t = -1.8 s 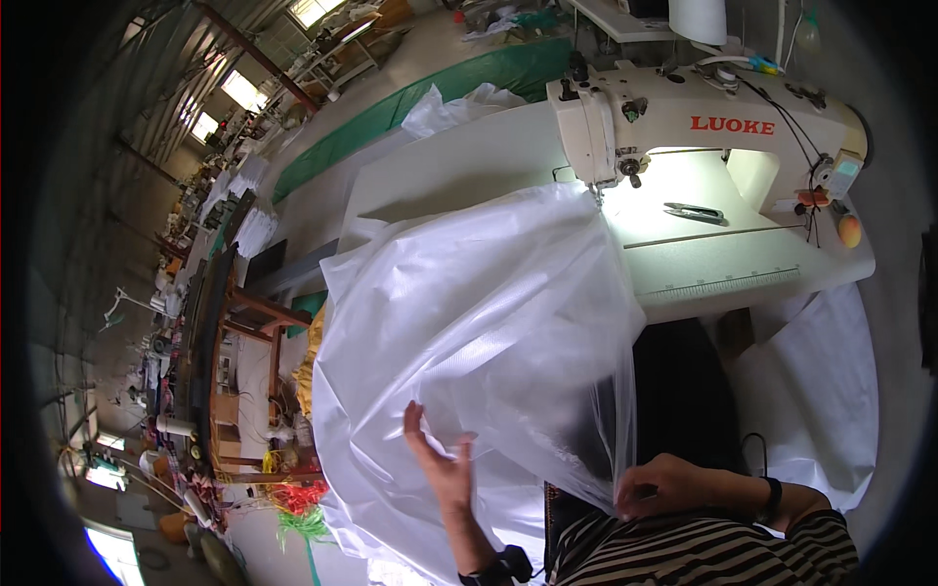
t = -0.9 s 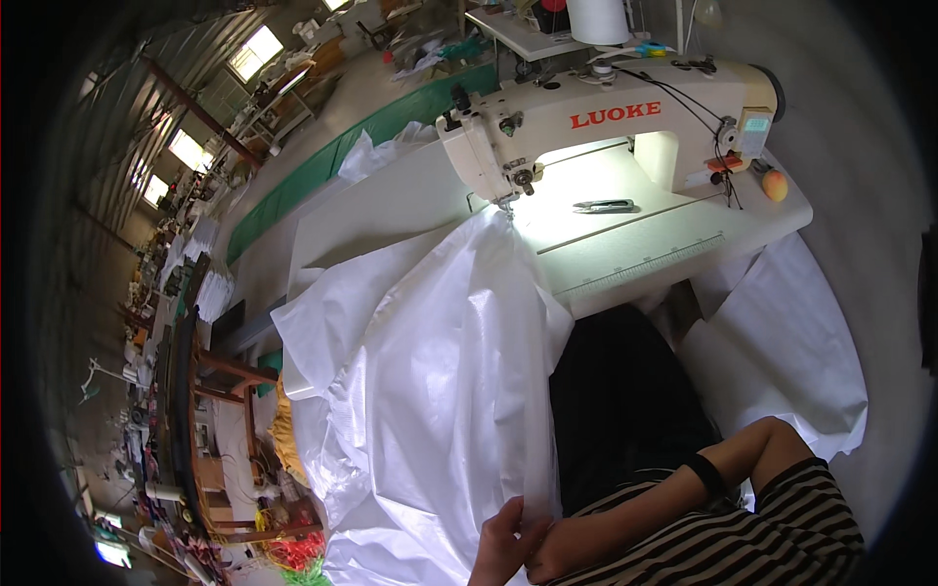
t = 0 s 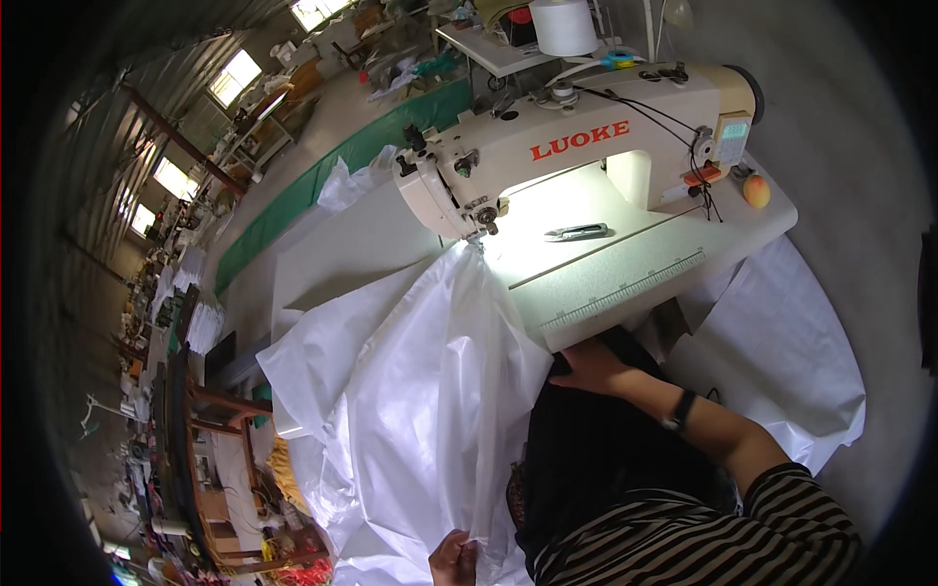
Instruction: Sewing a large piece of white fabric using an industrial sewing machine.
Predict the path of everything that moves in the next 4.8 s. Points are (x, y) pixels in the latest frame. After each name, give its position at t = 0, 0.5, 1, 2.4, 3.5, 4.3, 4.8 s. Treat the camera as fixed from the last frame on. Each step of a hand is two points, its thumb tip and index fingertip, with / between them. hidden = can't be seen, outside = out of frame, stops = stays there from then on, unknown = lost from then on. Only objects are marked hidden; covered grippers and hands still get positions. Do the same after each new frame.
large white fabric with clear plastic liner: (403, 410) (416, 420) (412, 425) (425, 376) (396, 348) (386, 385) (326, 426)
left hand: (468, 542)/(464, 535) (497, 547)/(498, 543) (546, 542)/(535, 540) (423, 379)/(400, 352) (400, 510)/(401, 503) (337, 500)/(314, 525) (186, 454)/(173, 438)
right hand: (551, 375)/(548, 342) (579, 536)/(590, 524) (576, 552)/(571, 548) (548, 418)/(531, 377) (579, 454)/(576, 440) (576, 412)/(550, 372) (494, 450)/(491, 441)

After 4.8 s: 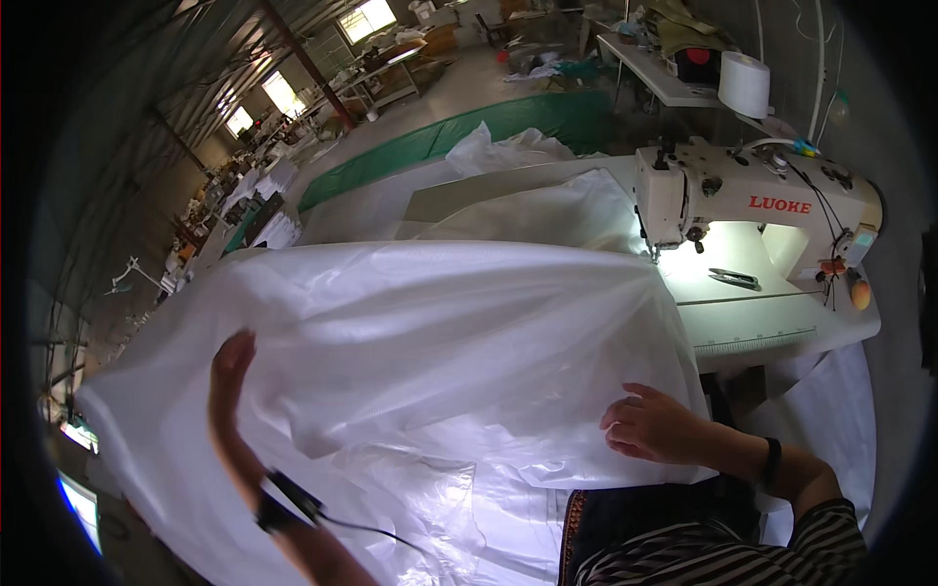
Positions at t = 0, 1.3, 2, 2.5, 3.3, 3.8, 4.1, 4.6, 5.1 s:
large white fabric with clear plastic liner: (432, 374) (513, 367) (532, 368) (535, 378) (543, 385) (561, 382) (561, 371) (524, 350) (526, 321)
left hand: (254, 351)/(243, 328) (448, 456)/(447, 449) (494, 509)/(501, 495) (493, 515)/(496, 497) (633, 518)/(635, 511) (651, 524)/(658, 513) (660, 512)/(668, 507) (648, 455)/(655, 451) (651, 360)/(659, 348)
right hand: (617, 445)/(618, 435) (653, 550)/(633, 552) (642, 561)/(620, 561) (642, 566)/(622, 565) (681, 513)/(688, 494) (654, 562)/(660, 556) (648, 477)/(636, 449) (652, 387)/(660, 350) (653, 319)/(657, 308)

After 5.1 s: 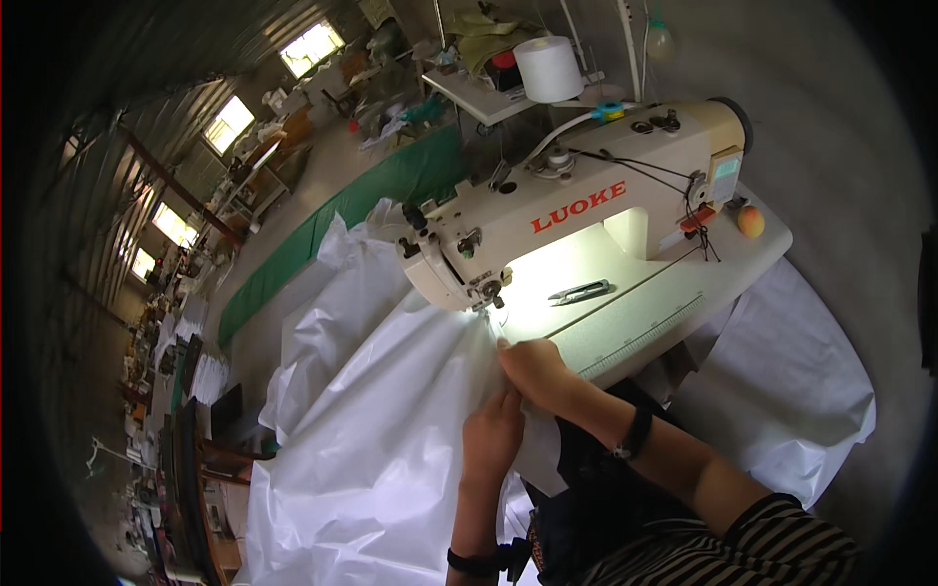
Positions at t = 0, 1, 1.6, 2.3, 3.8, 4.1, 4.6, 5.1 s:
large white fabric with clear plastic liner: (381, 425) (408, 440) (411, 445) (405, 437) (416, 440) (410, 443) (394, 432) (388, 425)
left hand: (514, 413)/(518, 399) (483, 497)/(467, 485) (472, 527)/(465, 518) (498, 463)/(475, 462) (548, 507)/(548, 500) (552, 496)/(549, 493) (559, 502)/(556, 508) (545, 470)/(539, 479)
right hand: (509, 367)/(511, 354) (639, 463)/(634, 470) (621, 479)/(617, 480) (590, 520)/(582, 519) (577, 495)/(562, 495) (577, 497)/(570, 489) (553, 459)/(545, 460) (514, 386)/(510, 360)

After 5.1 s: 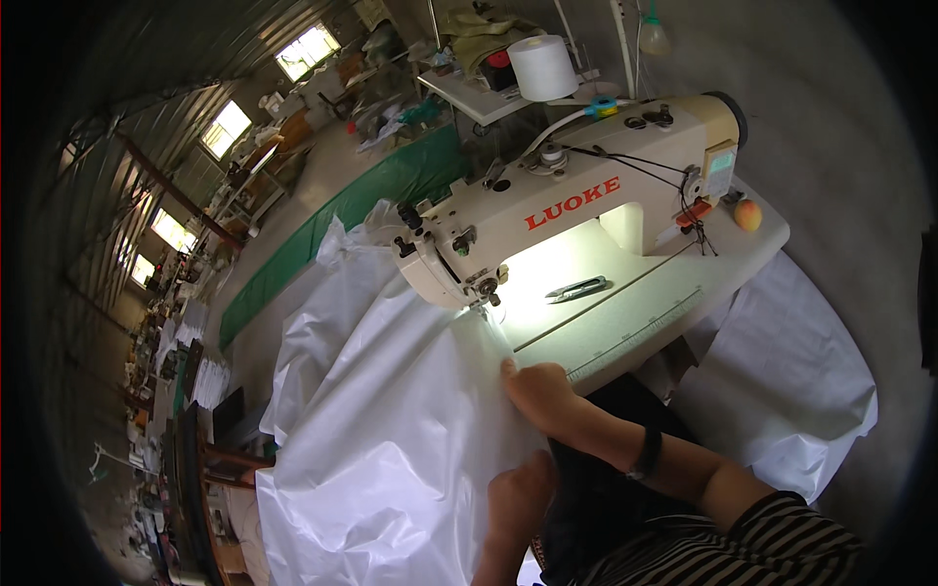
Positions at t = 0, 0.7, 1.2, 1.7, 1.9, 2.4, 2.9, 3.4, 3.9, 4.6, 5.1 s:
large white fabric with clear plastic liner: (388, 425) (381, 409) (369, 407) (368, 401) (368, 401) (368, 406) (357, 431) (350, 461) (387, 432) (416, 435) (403, 451)
left hand: (547, 468)/(541, 477) (457, 405)/(431, 383) (489, 390)/(481, 366) (480, 371)/(476, 345) (472, 363)/(471, 339) (509, 457)/(518, 447) (395, 565)/(374, 551) (233, 459)/(222, 448) (427, 467)/(450, 444) (429, 489)/(436, 476) (348, 463)/(341, 447)
right hand: (515, 384)/(510, 358) (521, 395)/(510, 366) (511, 375)/(506, 353) (507, 359)/(496, 335) (503, 358)/(492, 333) (519, 427)/(528, 423) (438, 457)/(418, 436) (528, 557)/(518, 556) (594, 552)/(565, 556) (521, 314)/(518, 310) (586, 512)/(579, 508)

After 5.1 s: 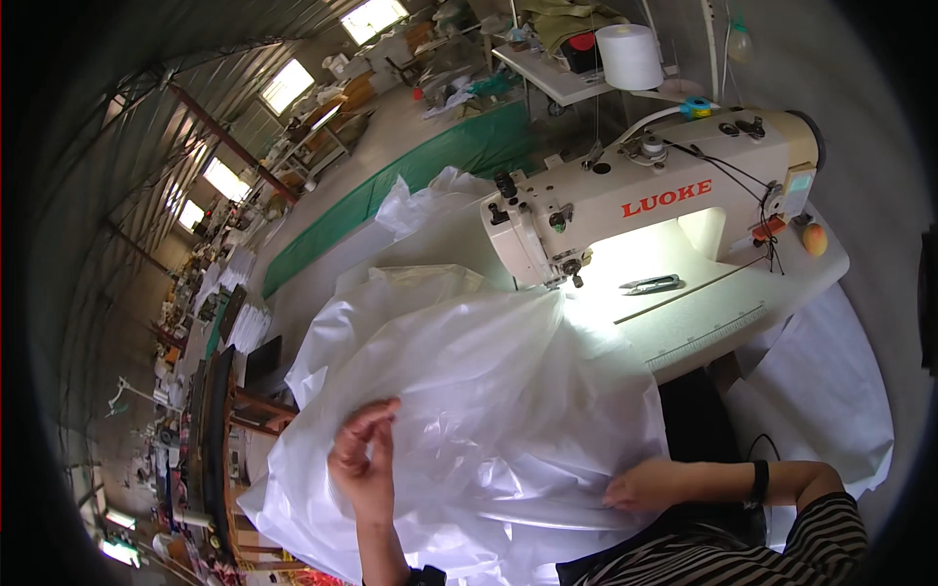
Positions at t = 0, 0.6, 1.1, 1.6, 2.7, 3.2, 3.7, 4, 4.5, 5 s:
large white fabric with clear plastic liner: (454, 425) (444, 437) (472, 436) (467, 436) (481, 435) (487, 440) (485, 432) (479, 422) (465, 409) (459, 406)
left hand: (400, 432)/(396, 415) (355, 394)/(356, 368) (382, 387)/(378, 373) (495, 499)/(494, 473) (520, 489)/(523, 485) (550, 518)/(553, 505) (618, 523)/(620, 516) (577, 367)/(575, 337) (559, 349)/(558, 333) (569, 348)/(565, 323)
right hand: (617, 510)/(610, 505) (533, 474)/(530, 465) (602, 486)/(604, 477) (637, 470)/(637, 452) (641, 470)/(631, 466) (582, 564)/(565, 555) (614, 440)/(616, 449) (630, 431)/(623, 447) (624, 468)/(628, 470) (593, 300)/(594, 290)

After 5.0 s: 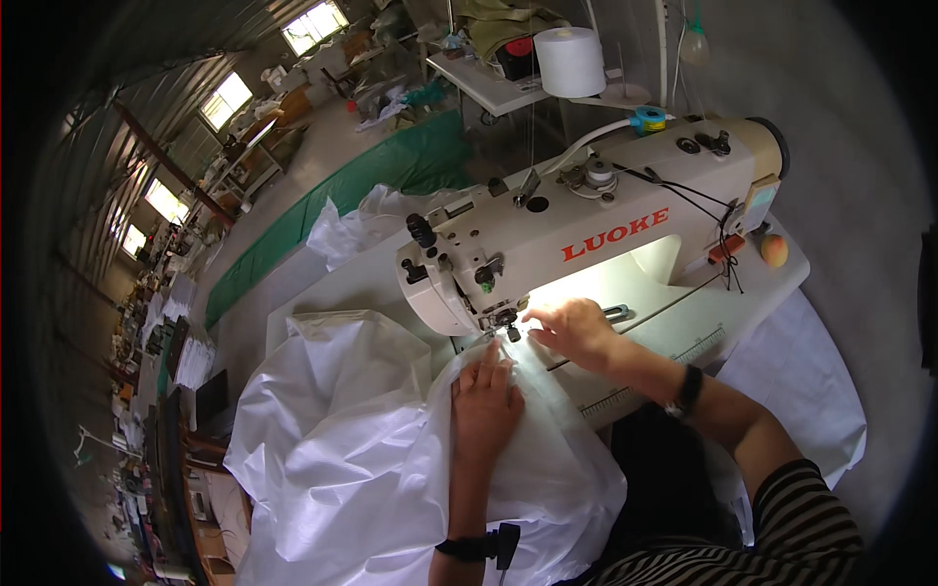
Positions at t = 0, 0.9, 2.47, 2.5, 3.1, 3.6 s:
left hand: (513, 389)/(506, 364) (506, 379)/(503, 351) (512, 379)/(506, 349) (513, 379)/(507, 349) (503, 372)/(502, 342) (501, 374)/(499, 341)
right hand: (535, 335)/(535, 324) (531, 367)/(544, 359) (536, 385)/(530, 367) (536, 385)/(528, 367) (524, 370)/(519, 348) (526, 365)/(524, 358)

